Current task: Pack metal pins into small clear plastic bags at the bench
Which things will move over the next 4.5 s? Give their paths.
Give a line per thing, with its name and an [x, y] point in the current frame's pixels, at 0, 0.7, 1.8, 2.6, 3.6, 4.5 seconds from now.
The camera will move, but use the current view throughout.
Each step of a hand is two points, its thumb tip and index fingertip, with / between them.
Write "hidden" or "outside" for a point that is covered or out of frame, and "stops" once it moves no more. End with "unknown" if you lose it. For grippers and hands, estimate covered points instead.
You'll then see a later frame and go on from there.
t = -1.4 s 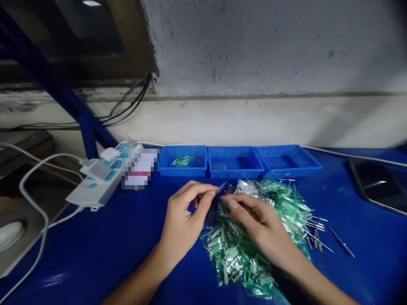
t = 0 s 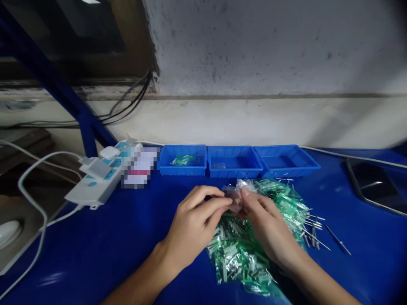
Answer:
small clear plastic bag: [233, 197] [221, 199] [220, 198] [229, 194] [229, 195] [224, 198]
left hand: [222, 206]/[233, 203] [204, 183]/[225, 208] [208, 187]/[217, 209] [220, 207]/[234, 196] [218, 198]/[224, 193] [216, 192]/[220, 208]
right hand: [241, 188]/[235, 211] [230, 211]/[224, 210] [232, 203]/[225, 201] [234, 191]/[234, 209] [239, 197]/[227, 198] [235, 204]/[231, 209]

